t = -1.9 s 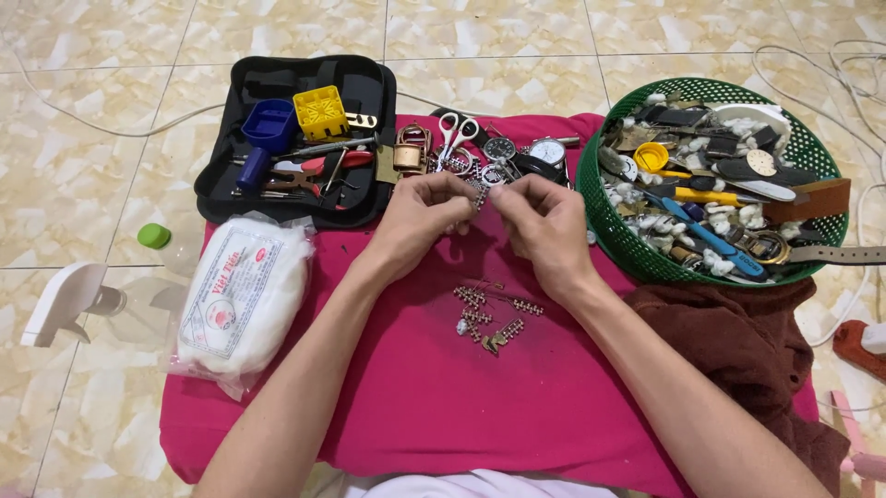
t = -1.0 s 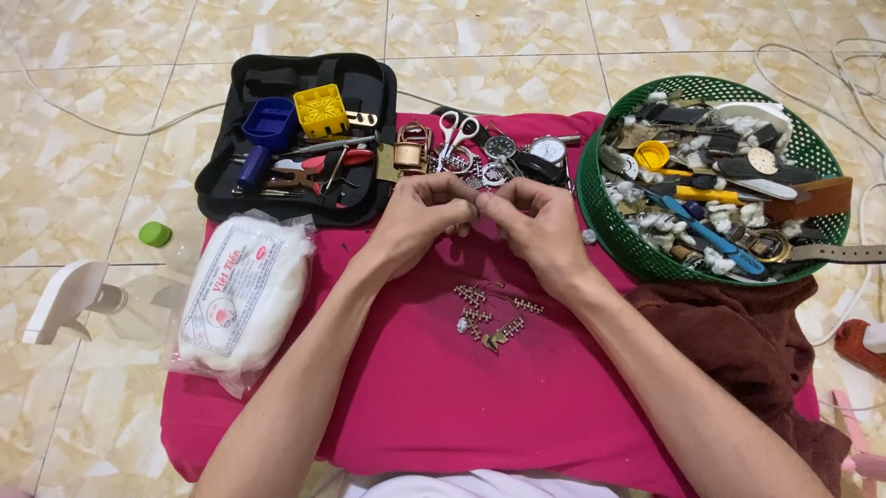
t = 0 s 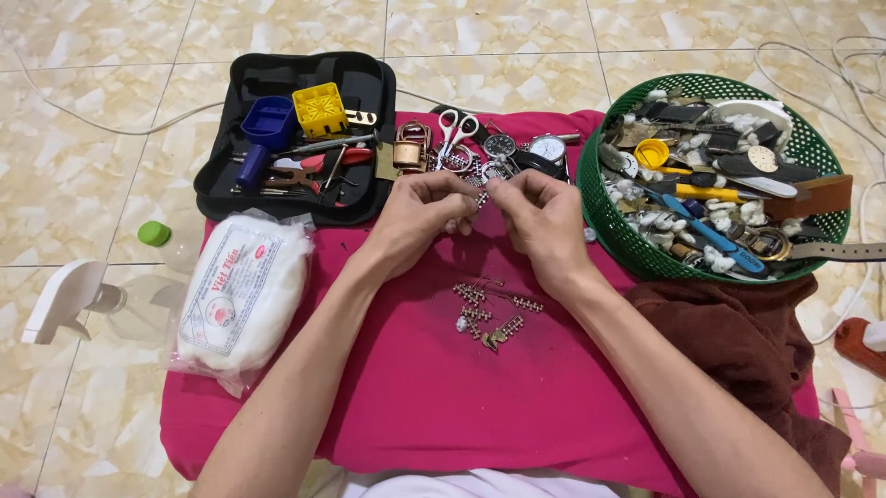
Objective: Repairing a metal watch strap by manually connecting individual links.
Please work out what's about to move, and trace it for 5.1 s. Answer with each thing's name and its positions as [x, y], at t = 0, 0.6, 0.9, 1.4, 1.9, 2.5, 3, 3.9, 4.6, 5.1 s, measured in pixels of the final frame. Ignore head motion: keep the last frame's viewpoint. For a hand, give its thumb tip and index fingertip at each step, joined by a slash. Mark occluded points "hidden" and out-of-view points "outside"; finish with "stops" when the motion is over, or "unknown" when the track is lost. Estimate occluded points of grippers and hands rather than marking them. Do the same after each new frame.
left hand: [472, 207]/[483, 195] [471, 210]/[482, 196] [468, 210]/[482, 196] [470, 211]/[483, 196] [465, 196]/[482, 187] [470, 191]/[483, 173] [476, 217]/[486, 175] [472, 215]/[485, 184] [472, 210]/[487, 181] [481, 211]/[488, 177]
right hand: [493, 185]/[497, 206] [481, 195]/[489, 213] [482, 194]/[490, 213] [482, 197]/[492, 215] [496, 188]/[495, 202] [483, 198]/[480, 215] [483, 199]/[483, 219] [498, 189]/[495, 207] stops

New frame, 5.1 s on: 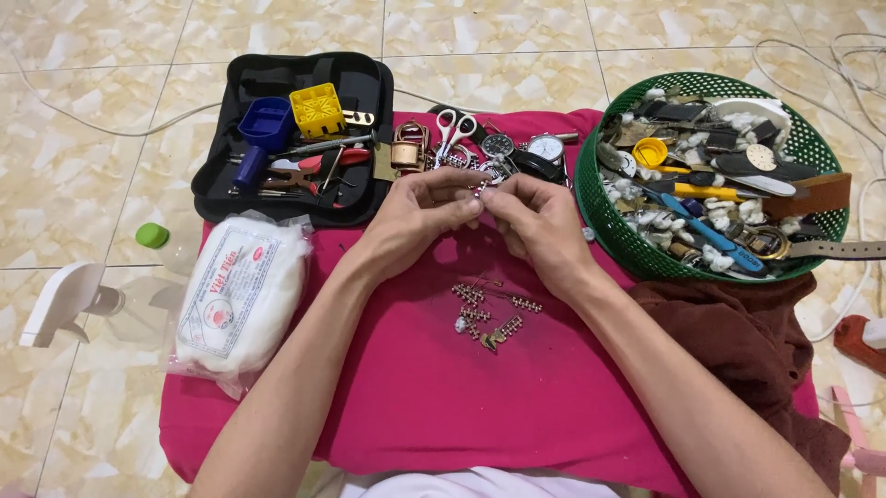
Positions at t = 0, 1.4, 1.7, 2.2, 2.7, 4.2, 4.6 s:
right hand: [490, 195]/[491, 211] [494, 187]/[494, 203] [495, 186]/[495, 205] [498, 184]/[496, 202] [494, 186]/[494, 203] [488, 192]/[492, 209] [506, 183]/[502, 202]

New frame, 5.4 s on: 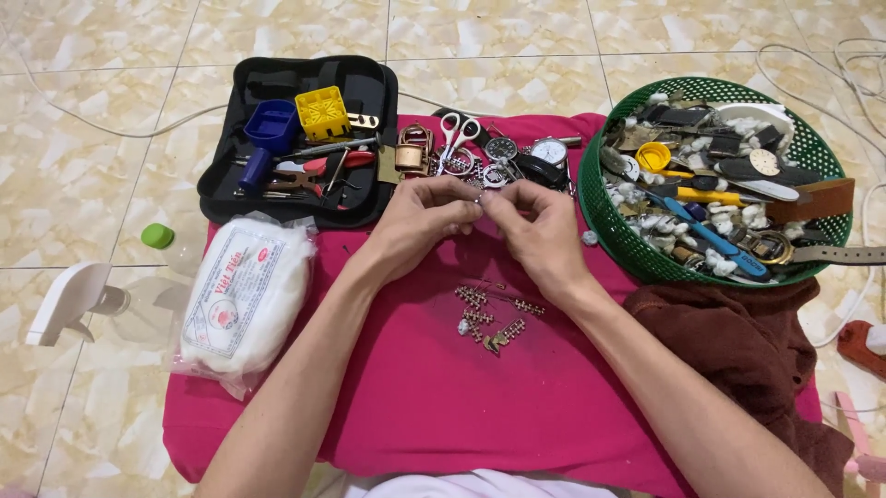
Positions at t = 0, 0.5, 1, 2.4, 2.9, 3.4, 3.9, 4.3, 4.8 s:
right hand: [483, 196]/[488, 214] [488, 197]/[489, 208] [487, 195]/[491, 213] [495, 190]/[495, 209] [507, 184]/[503, 203] [501, 192]/[502, 193] [498, 197]/[501, 194] [492, 198]/[491, 195] [496, 195]/[494, 202]

